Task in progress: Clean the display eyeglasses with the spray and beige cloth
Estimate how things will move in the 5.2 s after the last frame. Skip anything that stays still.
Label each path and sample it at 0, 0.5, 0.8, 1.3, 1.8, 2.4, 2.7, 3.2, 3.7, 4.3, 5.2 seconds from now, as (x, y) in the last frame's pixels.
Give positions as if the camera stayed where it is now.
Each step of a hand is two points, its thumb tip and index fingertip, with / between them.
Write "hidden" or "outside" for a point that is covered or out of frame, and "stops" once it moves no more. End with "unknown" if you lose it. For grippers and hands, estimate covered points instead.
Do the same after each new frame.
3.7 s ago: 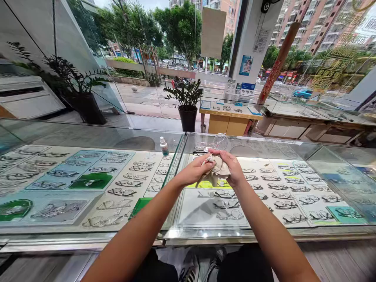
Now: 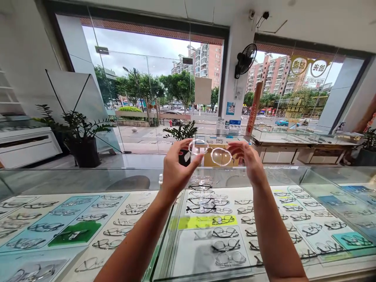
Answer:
clear-framed eyeglasses: (210, 152) (203, 150) (203, 149) (209, 149) stops
left hand: (202, 155)/(194, 142) (197, 154)/(185, 142) (198, 154)/(184, 143) (203, 155)/(188, 145) (204, 154)/(188, 145) (205, 157)/(187, 146) (204, 157)/(187, 146) (205, 157)/(188, 147) (205, 156)/(190, 146) stops
right hand: (244, 144)/(227, 145) (212, 161)/(221, 148) (213, 159)/(218, 150) (216, 157)/(228, 147) (217, 156)/(231, 144) (216, 157)/(228, 146) stops

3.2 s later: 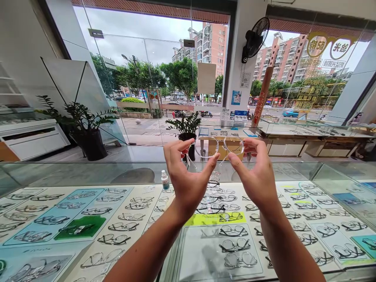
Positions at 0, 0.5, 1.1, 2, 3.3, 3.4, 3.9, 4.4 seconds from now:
right hand: (231, 155)/(243, 142) (231, 154)/(246, 143) (230, 153)/(248, 142) (232, 153)/(246, 144) (232, 153)/(248, 142) (232, 152)/(248, 142) (255, 142)/(251, 142) (252, 140)/(248, 141)

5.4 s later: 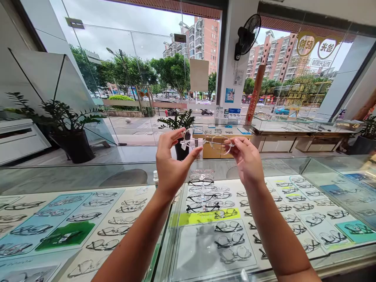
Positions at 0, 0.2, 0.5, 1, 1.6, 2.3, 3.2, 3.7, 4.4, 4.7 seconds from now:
clear-framed eyeglasses: (207, 143) (208, 153) (209, 160) (208, 161) (203, 176) (205, 217) (200, 218) stops
black-framed eyeglasses: (203, 207) (203, 207) (203, 207) (203, 207) (203, 207) (203, 207) (210, 208) (213, 199) (201, 180) (203, 184)
left hand: (202, 148)/(186, 129) (203, 158)/(199, 134) (205, 164)/(203, 139) (208, 163)/(203, 139) (211, 187)/(208, 188) (204, 216)/(202, 216) (205, 207)/(205, 204) (208, 199)/(205, 200) (200, 181)/(199, 182) (203, 184)/(201, 185)
right hand: (235, 139)/(232, 141) (220, 151)/(219, 150) (211, 162)/(212, 164) (210, 163)/(212, 164) (208, 190)/(204, 186) (252, 187)/(247, 189) (244, 184)/(252, 198) (243, 184)/(253, 198) (213, 185)/(217, 190) (205, 186)/(207, 188)

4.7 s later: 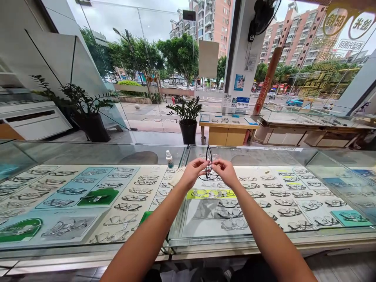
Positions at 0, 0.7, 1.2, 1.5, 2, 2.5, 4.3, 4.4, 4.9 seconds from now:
black-framed eyeglasses: (209, 162) (209, 162) (208, 162) (209, 163) (211, 162) (213, 162) (221, 163) stops
small spray bottle with white cap: (170, 160) (170, 160) (170, 160) (170, 160) (170, 160) (170, 160) (170, 159) (170, 159) (184, 159)
left hand: (209, 163)/(207, 164) (209, 161)/(208, 163) (208, 162)/(206, 165) (210, 164)/(209, 166) (207, 161)/(207, 163) (208, 161)/(207, 163) (177, 157)/(165, 152) (177, 159)/(168, 155) (180, 149)/(186, 158)
right hand: (211, 165)/(212, 167) (218, 161)/(218, 164) (226, 158)/(227, 152) (213, 169)/(209, 164) (216, 166)/(214, 161) (217, 166)/(217, 166) (218, 163)/(214, 165) stops

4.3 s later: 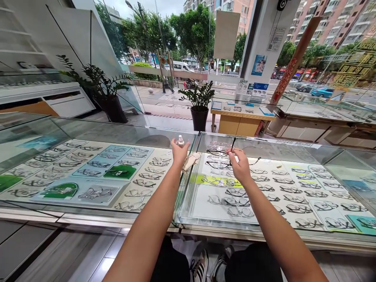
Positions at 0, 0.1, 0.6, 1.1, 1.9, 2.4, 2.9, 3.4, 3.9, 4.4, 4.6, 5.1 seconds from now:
beige cleaning cloth: (192, 161) (192, 161) (192, 161) (192, 161) (192, 161) (192, 161) (192, 161) (192, 161) (199, 156) (195, 152) (205, 149) (215, 155)
black-framed eyeglasses: (234, 153) (233, 153) (235, 151) (225, 157) (232, 153) (232, 153) (232, 153) (233, 153) (233, 153) (233, 153) (231, 155) (227, 156)
small spray bottle with white cap: (181, 144) (181, 144) (196, 145) (205, 154) (213, 160) (205, 149) (172, 144) stops
left hand: (188, 143)/(176, 137) (188, 145)/(180, 140) (193, 134)/(198, 144) (204, 141)/(206, 160) (223, 155)/(210, 166) (207, 143)/(205, 156) (177, 145)/(175, 143) (177, 143)/(163, 138) (199, 158)/(198, 154) (196, 138)/(195, 139) (201, 136)/(199, 140) (216, 145)/(212, 147)
right hand: (230, 153)/(225, 154) (230, 153)/(225, 154) (232, 152)/(227, 154) (222, 158)/(219, 165) (230, 152)/(224, 158) (230, 151)/(225, 156) (230, 152)/(226, 156) (231, 152)/(226, 155) (231, 151)/(227, 155) (231, 152)/(226, 156) (229, 153)/(225, 158) (225, 157)/(219, 163)

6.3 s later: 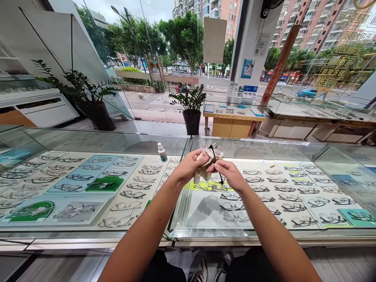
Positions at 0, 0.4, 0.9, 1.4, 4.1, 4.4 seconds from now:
beige cleaning cloth: (205, 165) (206, 164) (209, 160) (212, 159) (264, 177) (224, 165)
black-framed eyeglasses: (215, 163) (214, 163) (215, 163) (216, 160) (265, 179) (222, 163)
left hand: (212, 157)/(211, 157) (214, 161)/(211, 163) (216, 162)/(213, 160) (213, 157)/(213, 156) (258, 162)/(253, 161) (221, 150)/(220, 149)

